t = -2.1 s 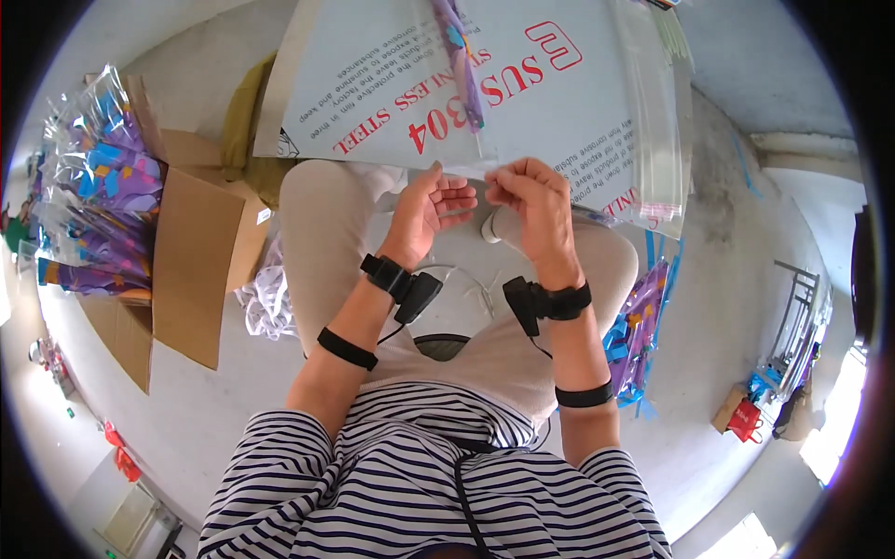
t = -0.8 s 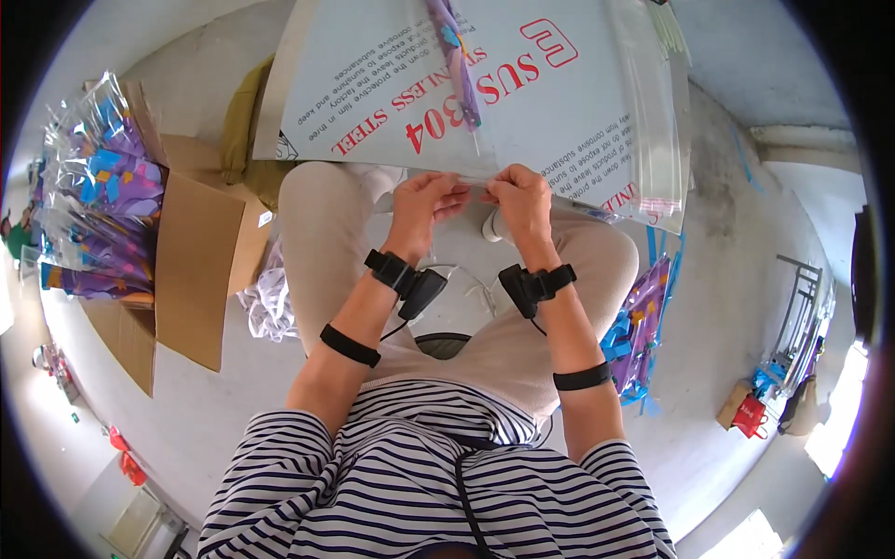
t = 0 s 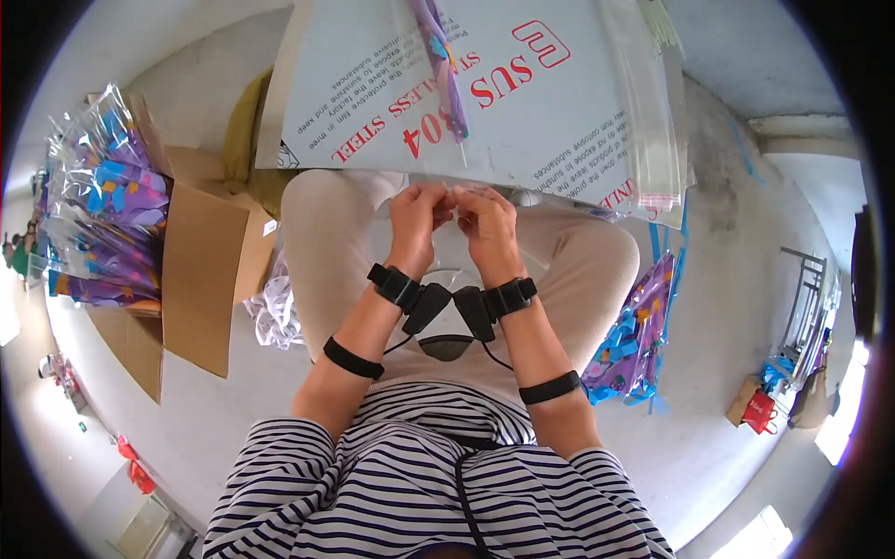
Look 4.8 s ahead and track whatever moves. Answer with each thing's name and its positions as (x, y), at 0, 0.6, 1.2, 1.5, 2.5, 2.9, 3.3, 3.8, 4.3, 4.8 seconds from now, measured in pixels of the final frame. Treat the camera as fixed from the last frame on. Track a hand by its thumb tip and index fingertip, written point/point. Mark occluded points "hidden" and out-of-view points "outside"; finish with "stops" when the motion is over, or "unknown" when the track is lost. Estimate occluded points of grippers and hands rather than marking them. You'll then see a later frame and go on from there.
purple cartoon kite with blue tails: (441, 59) (465, 25) (477, 36) (477, 37) (477, 34) (469, 40) (507, 91) (540, 125) (579, 169) (581, 156)
clear plastic sleeve: (439, 70) (466, 40) (478, 47) (477, 47) (476, 44) (468, 50) (467, 53) (458, 56) (464, 34) (483, 23)
left hand: (440, 184)/(442, 195) (493, 145)/(486, 114) (524, 157)/(534, 105) (522, 156)/(535, 103) (526, 158)/(542, 103) (536, 144)/(543, 92) (511, 124)/(517, 68) (460, 77)/(449, 35) (458, 50)/(437, 3) (473, 58)/(471, 20)
right hand: (459, 189)/(460, 186) (563, 181)/(569, 185) (591, 178)/(594, 170) (576, 175)/(576, 171) (572, 157)/(581, 155) (571, 168)/(581, 160) (624, 221)/(623, 211) (644, 250)/(642, 251) (672, 297)/(667, 302) (650, 276)/(642, 281)

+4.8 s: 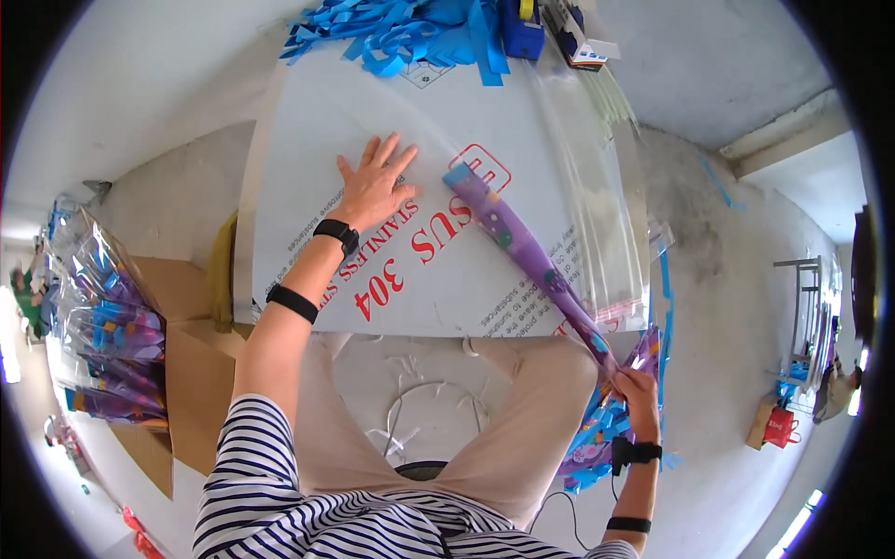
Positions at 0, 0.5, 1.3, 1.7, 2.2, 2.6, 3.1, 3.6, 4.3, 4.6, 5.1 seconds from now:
purple cartoon kite with blue tails: (543, 270) (659, 254) (354, 212) (354, 216) (355, 222) (345, 241) (346, 250) (302, 278) (168, 314) (249, 245) outside
left hand: (420, 192)/(415, 149) (454, 159)/(436, 107) (377, 274)/(378, 238) (370, 292)/(367, 266) (369, 276)/(369, 259) (366, 308)/(370, 311) (381, 319)/(386, 321) (318, 328)/(314, 332) (31, 275)/(28, 268) (117, 143)/(118, 134) unknown
right hand: (622, 378)/(615, 382) (674, 424)/(668, 427) (494, 303)/(485, 279) (449, 293)/(445, 283) (443, 283)/(441, 271) (419, 329)/(414, 325) (407, 334)/(400, 330) (339, 284)/(320, 273) (543, 128)/(555, 108) (566, 97)/(559, 76) unknown

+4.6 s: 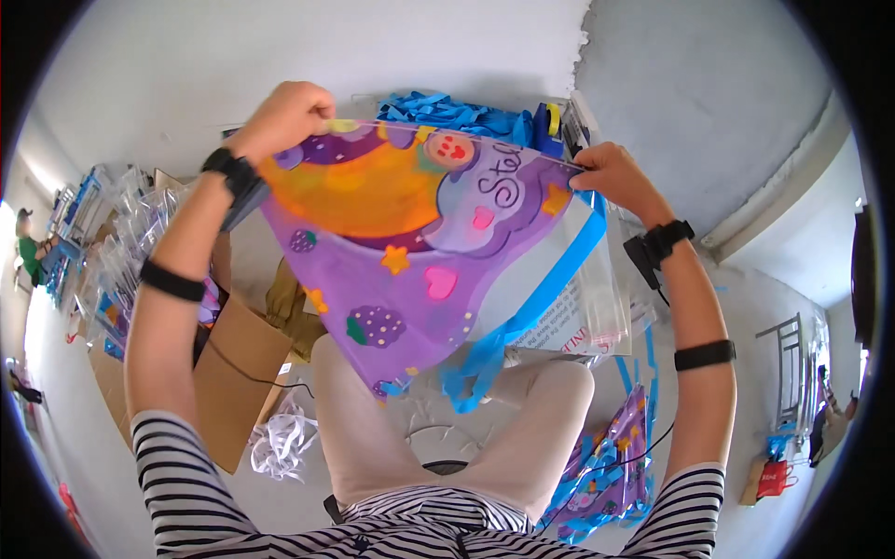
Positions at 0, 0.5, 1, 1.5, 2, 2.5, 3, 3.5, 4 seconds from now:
purple cartoon kite with blue tails: (399, 224) (459, 49) (445, 208) (497, 79) (462, 151) (451, 215) (453, 208) (445, 224) (449, 231)
left hand: (322, 119)/(323, 115) outside (328, 218)/(326, 215) (393, 2)/(389, 6) (380, 173)/(385, 171) (451, 274)/(460, 248) (484, 244)/(491, 237) (477, 275)/(487, 265) (484, 294)/(493, 276)
right hand: (580, 181)/(577, 171) (642, 16)/(641, 11) (628, 244)/(623, 235) (642, 40)/(645, 38) (590, 199)/(586, 195) (541, 278)/(537, 276) (514, 291)/(492, 286) (663, 260)/(655, 246) (705, 269)/(698, 264)

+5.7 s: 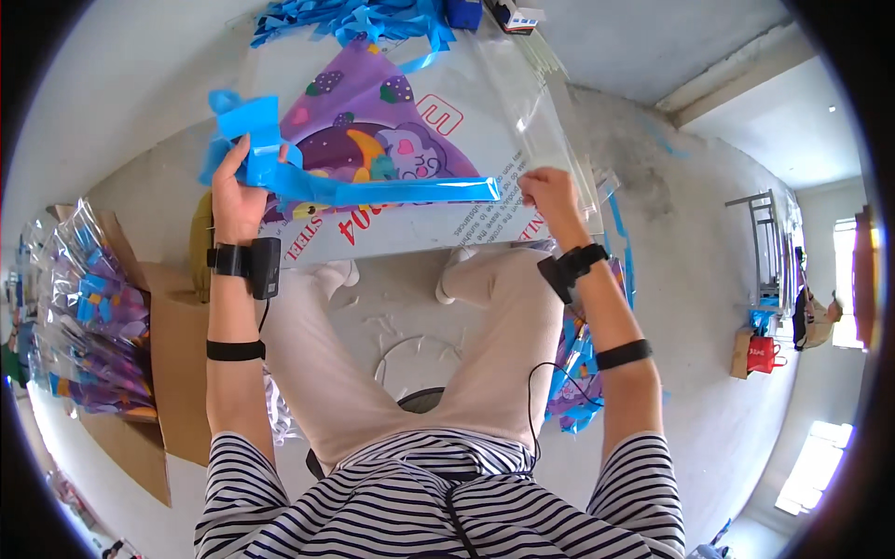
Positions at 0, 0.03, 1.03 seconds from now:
left hand: (245, 135)/(248, 121) (242, 142)/(245, 129) (185, 173)/(185, 176)
right hand: (518, 177)/(519, 185) (513, 181)/(515, 188) (480, 198)/(493, 198)

